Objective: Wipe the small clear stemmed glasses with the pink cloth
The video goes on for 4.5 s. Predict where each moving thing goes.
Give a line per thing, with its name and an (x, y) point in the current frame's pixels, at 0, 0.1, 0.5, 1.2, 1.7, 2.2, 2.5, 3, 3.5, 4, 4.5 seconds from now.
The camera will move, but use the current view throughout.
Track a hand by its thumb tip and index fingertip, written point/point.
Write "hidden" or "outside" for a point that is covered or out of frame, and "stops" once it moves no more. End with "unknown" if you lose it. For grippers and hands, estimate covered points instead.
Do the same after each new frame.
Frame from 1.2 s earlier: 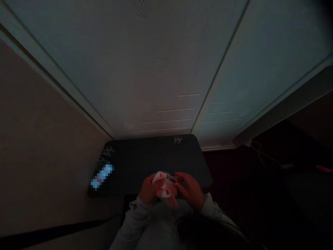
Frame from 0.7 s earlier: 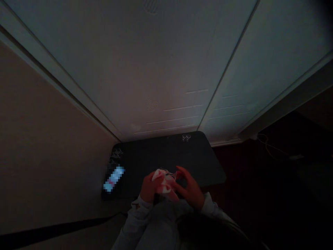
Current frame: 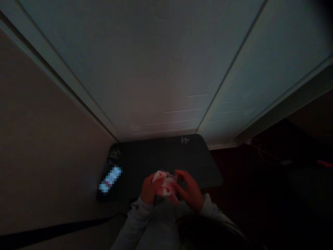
pink cloth: (165, 187) (169, 188) (182, 189) (169, 189) (160, 188) (169, 187) (172, 187) (170, 185) (157, 186) (156, 185) (166, 186)
small clear stemmed glass: (171, 176) (174, 177) (186, 179) (175, 179) (166, 179) (174, 177) (177, 178) (177, 176) (164, 176) (162, 174) (171, 176)
left hand: (165, 178)/(166, 176) (168, 180)/(170, 177) (182, 182)/(182, 179) (169, 182)/(170, 178) (161, 180)/(162, 178) (169, 179)/(170, 176) (172, 178)/(173, 176) (171, 178)/(172, 175) (157, 178)/(159, 175) (156, 176)/(158, 174) (165, 178)/(166, 176)
right hand: (175, 183)/(175, 172) (179, 183)/(177, 175) (192, 184)/(189, 176) (179, 186)/(178, 174) (171, 184)/(170, 175) (180, 181)/(178, 176) (182, 184)/(181, 177) (181, 182)/(181, 171) (169, 179)/(166, 178) (167, 177)/(166, 175) (176, 181)/(175, 176)

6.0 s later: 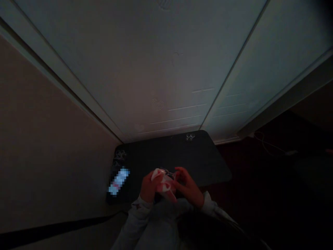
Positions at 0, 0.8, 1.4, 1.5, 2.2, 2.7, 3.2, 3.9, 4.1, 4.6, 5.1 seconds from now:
pink cloth: (164, 183) (182, 185) (183, 187) (179, 185) (170, 182) (182, 179) (188, 182) (176, 182) (171, 180) (173, 179) (183, 182)
small clear stemmed glass: (170, 174) (188, 175) (187, 178) (184, 175) (175, 172) (187, 171) (191, 172) (181, 170) (175, 169) (179, 167) (188, 169)
left hand: (163, 175)/(164, 173) (181, 176)/(182, 174) (181, 179)/(182, 176) (178, 178)/(178, 175) (170, 175)/(171, 172) (182, 172)/(182, 170) (187, 175)/(186, 172) (175, 176)/(176, 173) (170, 174)/(171, 171) (171, 172)/(172, 169) (181, 175)/(182, 171)
right hand: (174, 181)/(175, 170) (194, 182)/(192, 172) (193, 178)/(191, 180) (189, 180)/(186, 173) (181, 173)/(178, 174) (193, 171)/(191, 178) (197, 174)/(195, 175) (186, 170)/(181, 169) (180, 172)/(177, 164) (185, 169)/(180, 164) (194, 173)/(191, 166)

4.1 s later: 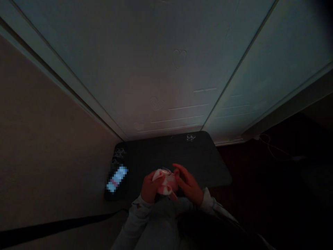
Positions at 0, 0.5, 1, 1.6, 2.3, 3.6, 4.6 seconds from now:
pink cloth: (165, 183) (168, 182) (178, 185) (181, 188) (169, 186) (180, 196) (167, 191)
small clear stemmed glass: (171, 172) (174, 170) (184, 173) (186, 176) (174, 174) (184, 183) (173, 180)
left hand: (165, 176)/(166, 173) (166, 175)/(168, 171) (176, 178)/(178, 174) (178, 180)/(180, 176) (167, 179)/(169, 175) (178, 189)/(179, 185) (166, 183)/(167, 181)
right hand: (175, 176)/(173, 167) (181, 173)/(176, 167) (190, 177)/(187, 170) (191, 182)/(189, 172) (179, 178)/(178, 171) (190, 185)/(187, 182) (178, 188)/(177, 174)

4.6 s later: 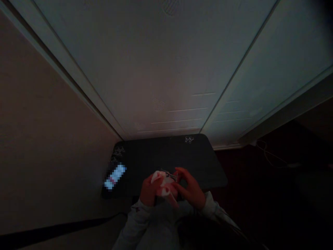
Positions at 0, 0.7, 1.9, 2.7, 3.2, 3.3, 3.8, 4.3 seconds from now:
pink cloth: (164, 186) (174, 187) (173, 189) (169, 189) (176, 186) (176, 187) (171, 187) (168, 185)
small clear stemmed glass: (171, 176) (181, 175) (180, 176) (177, 177) (181, 175) (181, 175) (178, 176) (174, 173)
left hand: (163, 178)/(165, 177) (173, 179)/(175, 177) (172, 181)/(174, 179) (169, 181)/(170, 180) (173, 178)/(175, 177) (173, 178)/(175, 177) (170, 179)/(171, 179) (167, 174)/(169, 175)
right hand: (175, 183)/(175, 170) (186, 174)/(186, 184) (186, 178)/(185, 177) (183, 182)/(179, 175) (186, 181)/(183, 171) (186, 183)/(183, 173) (182, 178)/(183, 185) (181, 169)/(176, 177)

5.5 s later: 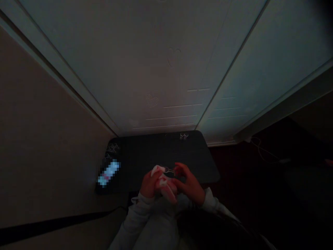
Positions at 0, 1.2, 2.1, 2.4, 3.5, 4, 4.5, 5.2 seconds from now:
small clear stemmed glass: (170, 170) (169, 171) (176, 174) (170, 170) (170, 170) (175, 174) (168, 170) (166, 169)
left hand: (162, 172)/(164, 173) (162, 171)/(164, 172) (168, 176)/(170, 175) (161, 171)/(163, 172) (163, 171)/(164, 173) (167, 176)/(169, 177) (160, 171)/(161, 173) (158, 170)/(160, 172)
right hand: (174, 178)/(174, 165) (175, 174)/(172, 167) (183, 169)/(180, 186) (177, 175)/(174, 165) (176, 178)/(175, 164) (180, 173)/(178, 180) (172, 179)/(171, 166) (172, 172)/(169, 169)

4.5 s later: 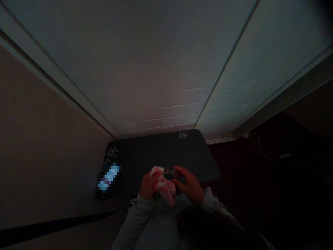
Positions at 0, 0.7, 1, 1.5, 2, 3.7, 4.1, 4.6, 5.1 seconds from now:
pink cloth: (163, 184) (161, 183) (166, 186) (169, 188) (164, 188) (170, 188) (165, 189) (158, 180) (165, 180)
small clear stemmed glass: (169, 172) (167, 171) (171, 173) (174, 175) (170, 176) (175, 175) (171, 179) (163, 178) (172, 173)
left hand: (161, 173)/(163, 174) (159, 172)/(161, 174) (163, 174)/(165, 177) (166, 176)/(167, 176) (162, 177)/(164, 178) (167, 175)/(169, 175) (165, 182)/(167, 176) (156, 181)/(156, 166) (166, 184)/(167, 170)
right hand: (174, 180)/(173, 168) (173, 173)/(171, 171) (176, 179)/(174, 171) (182, 174)/(177, 174) (175, 181)/(173, 175) (179, 183)/(177, 174) (174, 182)/(175, 186) (167, 180)/(166, 185) (175, 175)/(173, 177)

